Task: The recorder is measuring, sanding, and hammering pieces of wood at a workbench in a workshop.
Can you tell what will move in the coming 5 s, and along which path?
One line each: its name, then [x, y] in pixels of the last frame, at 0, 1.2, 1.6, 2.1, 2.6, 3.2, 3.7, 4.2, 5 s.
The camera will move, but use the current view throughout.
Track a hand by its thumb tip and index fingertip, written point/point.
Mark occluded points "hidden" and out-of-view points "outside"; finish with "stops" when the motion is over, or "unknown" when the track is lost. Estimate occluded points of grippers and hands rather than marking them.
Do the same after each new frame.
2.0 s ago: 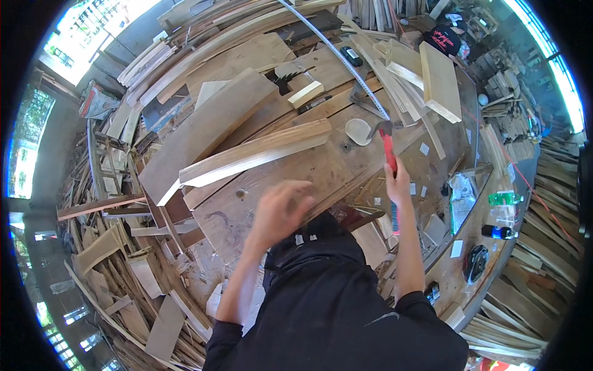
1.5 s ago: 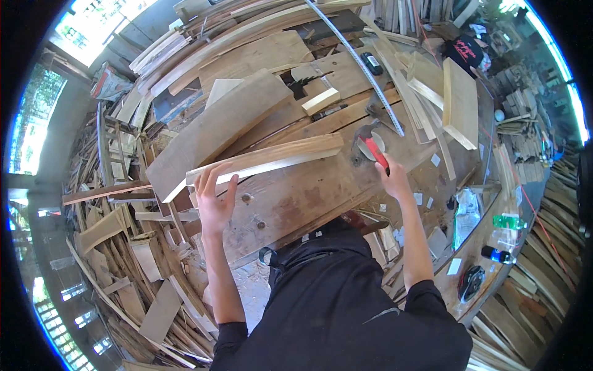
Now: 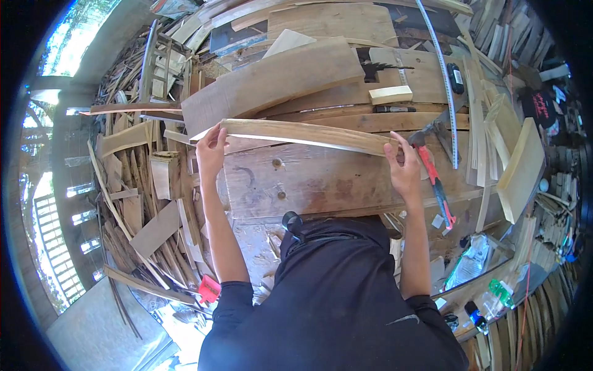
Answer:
light rectangular wooden plank: [308, 135] [308, 155] [312, 162] [317, 157] [311, 159] stops
long measuring tape strip: [444, 72] [444, 72] [444, 72] [444, 72] [430, 37] [441, 138] [378, 154] [380, 162] [399, 177]
left hand: [224, 128]/[220, 123] [233, 169]/[227, 160] [251, 189]/[235, 175] [308, 188]/[295, 141] [309, 186]/[298, 140] [316, 178]/[307, 149] [235, 185]/[236, 183] [242, 190]/[243, 187] [243, 178]/[240, 176]
right hand: [387, 145]/[393, 133] [376, 179]/[399, 159] [368, 188]/[391, 164] [416, 140]/[428, 130] [454, 117]/[457, 118] [363, 151]/[365, 148] [387, 163]/[389, 158] [390, 171]/[399, 147] [395, 166]/[397, 168]

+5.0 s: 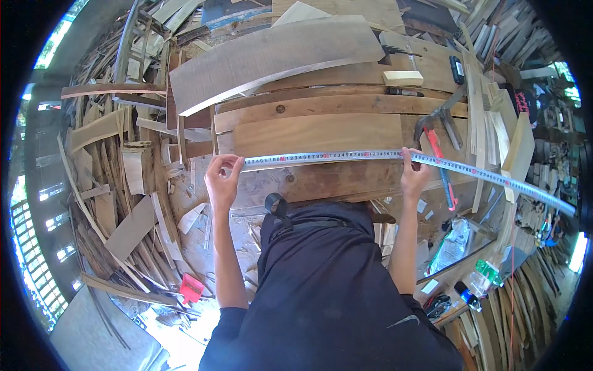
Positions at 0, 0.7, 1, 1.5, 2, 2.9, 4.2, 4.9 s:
long measuring tape strip: [417, 158] [413, 161] [410, 162] [411, 157] [413, 138] [399, 135] [402, 160] [411, 165]
left hand: [240, 160]/[237, 158] [235, 163]/[231, 157] [235, 163]/[231, 157] [233, 162]/[231, 165] [239, 171]/[232, 168] [232, 169]/[225, 164] [231, 121]/[229, 119] [225, 141]/[223, 140]
right hand: [404, 148]/[405, 151] [400, 152]/[402, 152] [396, 154]/[400, 153] [395, 151]/[401, 151] [399, 132]/[402, 135] [401, 129]/[406, 125] [411, 158]/[411, 155] [410, 158]/[409, 157]

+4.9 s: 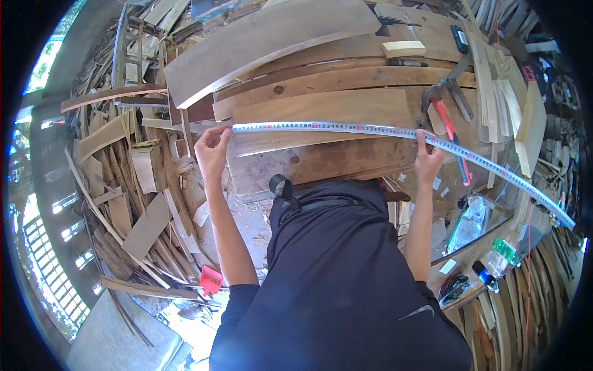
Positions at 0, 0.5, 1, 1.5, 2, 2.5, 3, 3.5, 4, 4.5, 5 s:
long measuring tape strip: [419, 136] [414, 130] [414, 128] [419, 121] [418, 100] [422, 94] [427, 88] [439, 75] [472, 40] [448, 37] [449, 29]
left hand: [227, 129]/[225, 128] [233, 151]/[230, 153] [232, 142]/[230, 144] [232, 135]/[230, 137] [226, 118]/[223, 120] [222, 117]/[219, 119] [206, 131]/[209, 133] [269, 139]/[270, 140] [343, 146]/[342, 133] [282, 125]/[280, 118] [261, 125]/[246, 107]
right hand: [419, 131]/[418, 130] [420, 125]/[421, 121] [421, 122]/[422, 120] [420, 116]/[420, 114] [418, 95]/[418, 93] [410, 90]/[412, 89] [437, 81]/[424, 84] [405, 77]/[402, 66] [402, 96]/[403, 80] [436, 91]/[448, 84] [421, 99]/[433, 88]

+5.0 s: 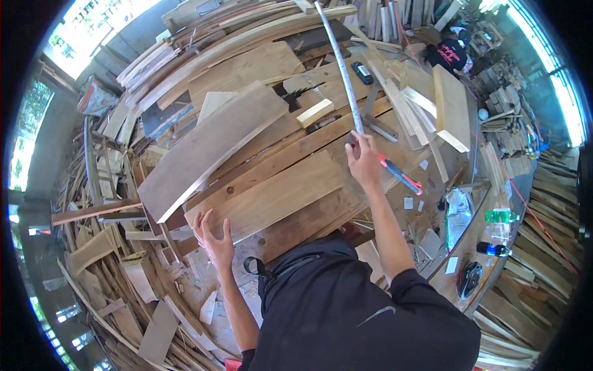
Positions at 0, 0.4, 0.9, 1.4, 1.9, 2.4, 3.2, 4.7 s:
red-handled claw hammer: [385, 163] [385, 163] [385, 163] [385, 163] [386, 165] [385, 163] [373, 152] [373, 156]
long measuring tape strip: [345, 74] [349, 90] [349, 90] [351, 89] [357, 88] stops
round sandpaper disc: [365, 157] [365, 157] [365, 157] [365, 157] [365, 157] [365, 157] [365, 157] [305, 176]
left hand: [226, 222]/[210, 211] [217, 224]/[196, 221] [215, 224]/[197, 222] [227, 228]/[196, 217] [246, 241]/[205, 211] [248, 241]/[207, 210] stops
right hand: [346, 148]/[352, 133] [327, 174]/[335, 161] [326, 173]/[334, 162] [347, 165]/[352, 159] [359, 152]/[366, 135] [361, 149]/[365, 139] [367, 145]/[370, 143] [304, 187]/[305, 177]

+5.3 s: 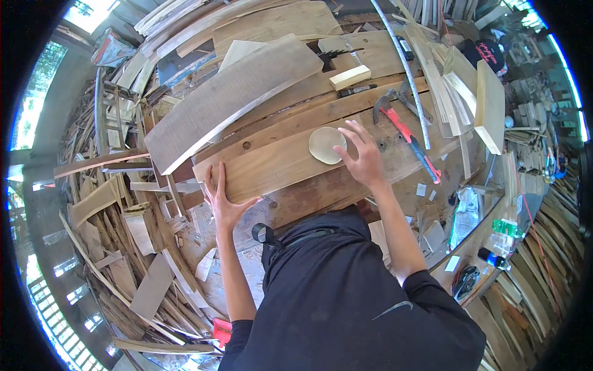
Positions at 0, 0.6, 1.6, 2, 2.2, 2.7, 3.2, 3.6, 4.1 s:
light rectangular wooden plank: [292, 160] [292, 160] [292, 160] [292, 160] [292, 160] [288, 145] [294, 142] stops
round sandpaper disc: [327, 146] [324, 144] [353, 119] [336, 137] [338, 114] [341, 124] [349, 129] [300, 148] [300, 134]
left hand: [260, 201]/[222, 162] [262, 198]/[223, 161] [266, 186]/[226, 152] [263, 187]/[224, 155] [265, 185]/[225, 152] [251, 191]/[217, 169] stops
right hand: [336, 148]/[342, 129] [315, 154]/[319, 130] [336, 129]/[335, 114] [326, 148]/[322, 132] [318, 123]/[319, 110] [324, 133]/[322, 117] [338, 140]/[331, 128] [297, 158]/[288, 145] [291, 147]/[286, 134]

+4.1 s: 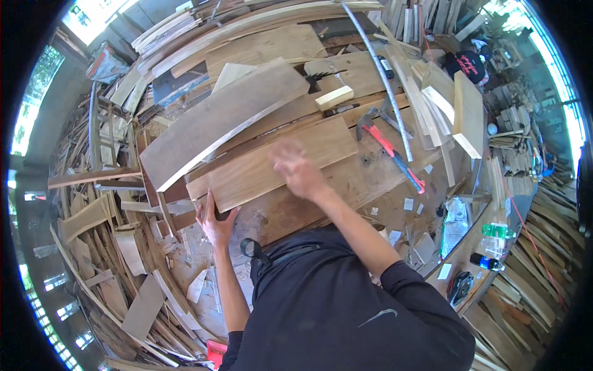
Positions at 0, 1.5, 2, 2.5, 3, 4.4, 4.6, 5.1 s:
round sandpaper disc: [288, 154] [300, 166] [281, 176] [263, 185] [236, 188] [277, 180] [328, 156] [268, 168]
left hand: [240, 209]/[209, 188] [230, 186]/[208, 170] [227, 187]/[209, 171] [223, 186]/[209, 172] [212, 194]/[206, 174] [243, 179]/[226, 160] [248, 178]/[231, 159] [265, 197]/[231, 159]
right hand: [280, 166]/[275, 155] [295, 177]/[287, 165] [281, 180]/[274, 172] [263, 196]/[253, 187] [238, 201]/[230, 186] [275, 190]/[267, 175] [315, 167]/[310, 152] [263, 183]/[256, 169]

